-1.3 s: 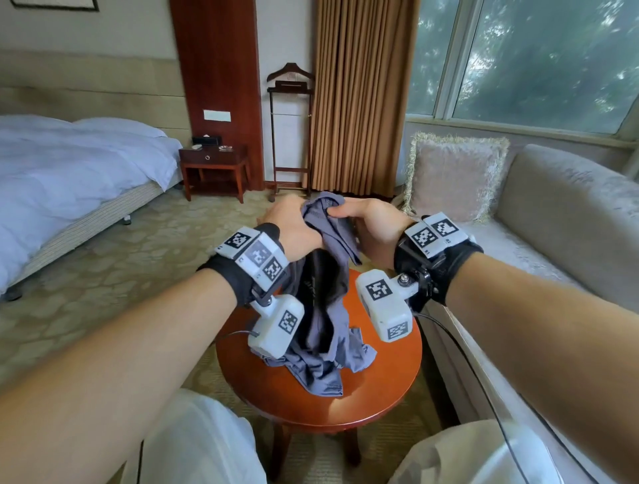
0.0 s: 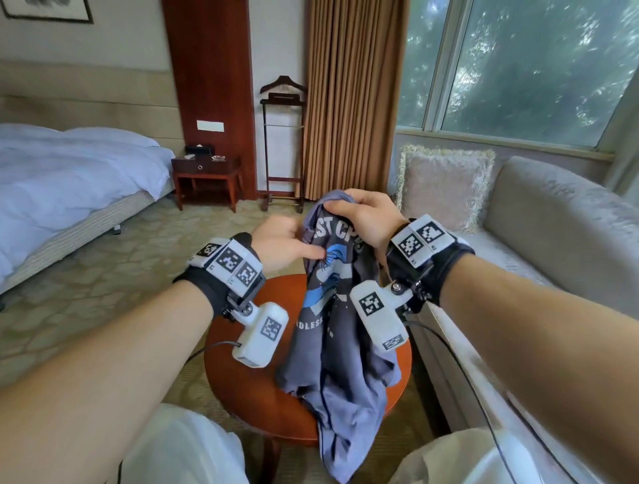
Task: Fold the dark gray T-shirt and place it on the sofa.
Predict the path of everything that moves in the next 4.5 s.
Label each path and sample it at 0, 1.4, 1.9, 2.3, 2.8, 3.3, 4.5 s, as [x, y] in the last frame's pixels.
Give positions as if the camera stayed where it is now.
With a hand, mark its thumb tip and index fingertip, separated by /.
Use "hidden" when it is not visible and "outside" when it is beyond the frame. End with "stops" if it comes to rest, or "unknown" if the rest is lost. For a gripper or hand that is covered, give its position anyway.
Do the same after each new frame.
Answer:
dark gray T-shirt: [337, 324] [330, 345] [308, 364] [306, 349] [310, 360] [311, 369] [325, 369]
left hand: [329, 258]/[323, 241] [213, 84]/[145, 106] [251, 221]/[220, 242] [245, 247]/[244, 251] [266, 274]/[252, 288] [266, 295]/[251, 290] [336, 323]/[323, 314]
right hand: [328, 208]/[327, 209] [387, 185]/[401, 191] [389, 262]/[393, 251] [380, 271]/[379, 271] [375, 287]/[375, 291] [363, 299]/[371, 302] [394, 313]/[402, 318]

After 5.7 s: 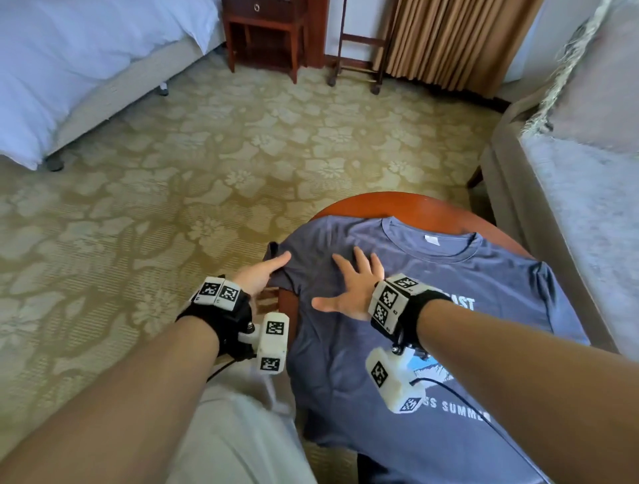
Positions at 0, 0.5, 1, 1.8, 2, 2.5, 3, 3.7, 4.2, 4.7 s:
dark gray T-shirt: [409, 347] [407, 350] [414, 351] [414, 350] [426, 353] [433, 359] [419, 359] [428, 358] [456, 367] [429, 354]
left hand: [298, 255]/[292, 274] [256, 290]/[252, 291] [284, 271]/[299, 283] [287, 244]/[283, 236] [312, 250]/[300, 244] [413, 301]/[410, 284] [517, 279]/[527, 281] [550, 307]/[560, 298] [530, 256]/[530, 266] [391, 232]/[380, 226]
right hand: [312, 303]/[335, 253] [308, 310]/[333, 256] [309, 312]/[343, 254] [310, 297]/[343, 247] [335, 273]/[373, 235] [458, 270]/[486, 257] [570, 338]/[602, 343] [593, 331]/[595, 330] [548, 294]/[555, 271] [544, 277]/[549, 273]

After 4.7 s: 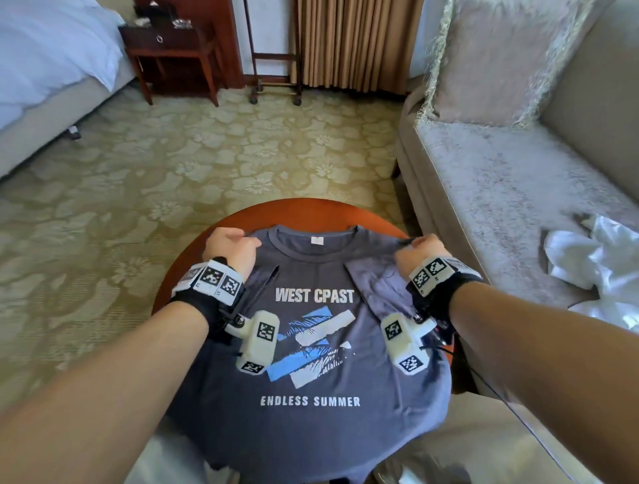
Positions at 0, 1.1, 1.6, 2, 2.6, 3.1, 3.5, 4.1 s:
dark gray T-shirt: [312, 349] [310, 303] [301, 314] [305, 375] [305, 369] [299, 382] [306, 366] [302, 347]
left hand: [257, 240]/[248, 236] [222, 213]/[209, 206] [197, 226]/[191, 206] [212, 343]/[206, 319] [233, 308]/[237, 310] [235, 349]/[222, 352] [238, 306]/[215, 274] [199, 259]/[207, 237]
right hand: [402, 254]/[413, 248] [393, 212]/[390, 206] [421, 222]/[412, 220] [410, 330]/[416, 316] [373, 314]/[363, 300] [388, 352]/[392, 356] [375, 295]/[391, 260] [389, 260]/[395, 236]

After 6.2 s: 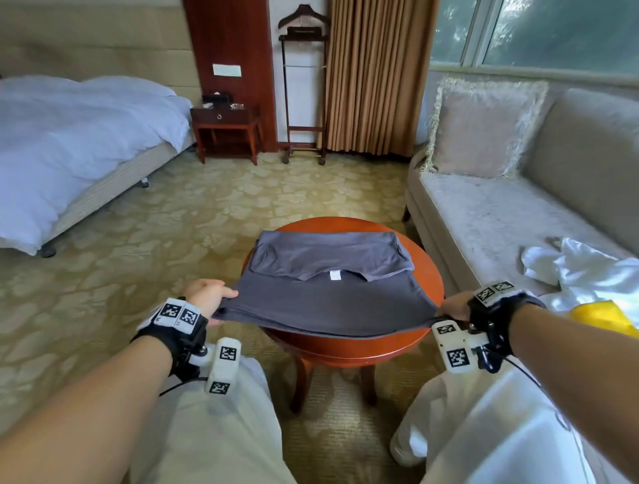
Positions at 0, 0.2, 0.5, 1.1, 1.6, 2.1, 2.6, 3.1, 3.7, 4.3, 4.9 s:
dark gray T-shirt: [332, 284] [334, 273] [338, 279] [333, 276] [335, 278] [331, 277] [328, 271] [329, 272] [350, 277] [355, 293] [361, 299]
left hand: [235, 295]/[230, 290] [231, 273]/[233, 268] [244, 242]/[242, 247] [255, 242]/[255, 243] [257, 239]/[253, 249] [280, 255]/[274, 247] [303, 288]/[283, 261] [285, 287]/[269, 270] [330, 310]/[307, 318] [324, 327]/[312, 324] [317, 285]/[327, 269]

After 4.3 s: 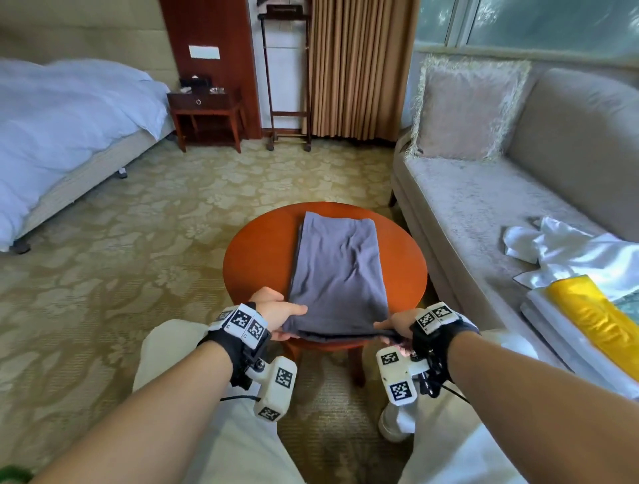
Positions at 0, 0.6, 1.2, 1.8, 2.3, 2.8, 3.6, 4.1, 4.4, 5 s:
left hand: [308, 311]/[295, 309] [296, 268]/[306, 252] [302, 256]/[280, 272] [304, 236]/[290, 247] [304, 237]/[288, 248] [328, 273]/[321, 252] [327, 275]/[308, 241] [305, 282]/[286, 280] [313, 300]/[286, 301] [296, 266]/[294, 263]
right hand: [379, 328]/[385, 337] [402, 255]/[398, 255] [381, 266]/[391, 272] [367, 244]/[377, 254] [366, 246]/[376, 254] [324, 279]/[341, 256] [337, 269]/[349, 249] [363, 286]/[378, 284] [369, 303]/[374, 296] [369, 277]/[370, 278]

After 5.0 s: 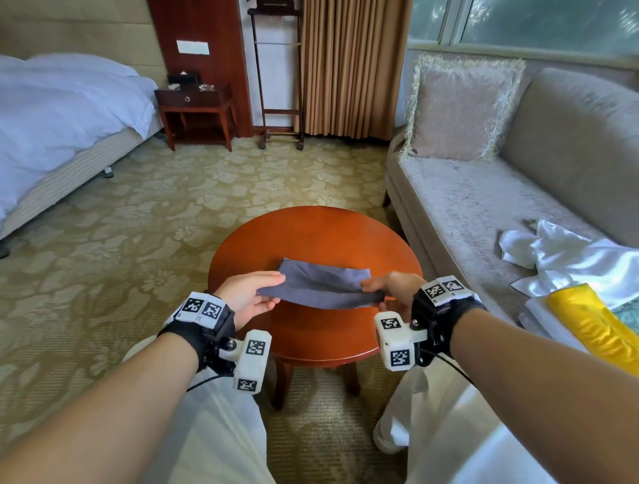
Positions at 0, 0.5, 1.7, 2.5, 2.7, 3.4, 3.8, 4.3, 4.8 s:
dark gray T-shirt: [323, 285] [322, 279] [319, 282] [329, 288] [326, 289] [380, 291] [426, 269] [451, 265] [589, 324]
left hand: [284, 281]/[283, 277] [280, 275]/[280, 270] [305, 256]/[290, 234] [311, 274]/[295, 260] [312, 279]/[279, 265] [365, 284]/[343, 263] [415, 240]/[392, 244] [418, 231]/[404, 243] [575, 283]/[550, 282]
right hand: [362, 292]/[364, 293] [367, 284]/[368, 280] [338, 252]/[355, 241] [347, 278]/[367, 267] [347, 285]/[371, 280] [405, 293]/[421, 297] [446, 272]/[445, 273] [480, 263]/[477, 277] outside/[634, 355]

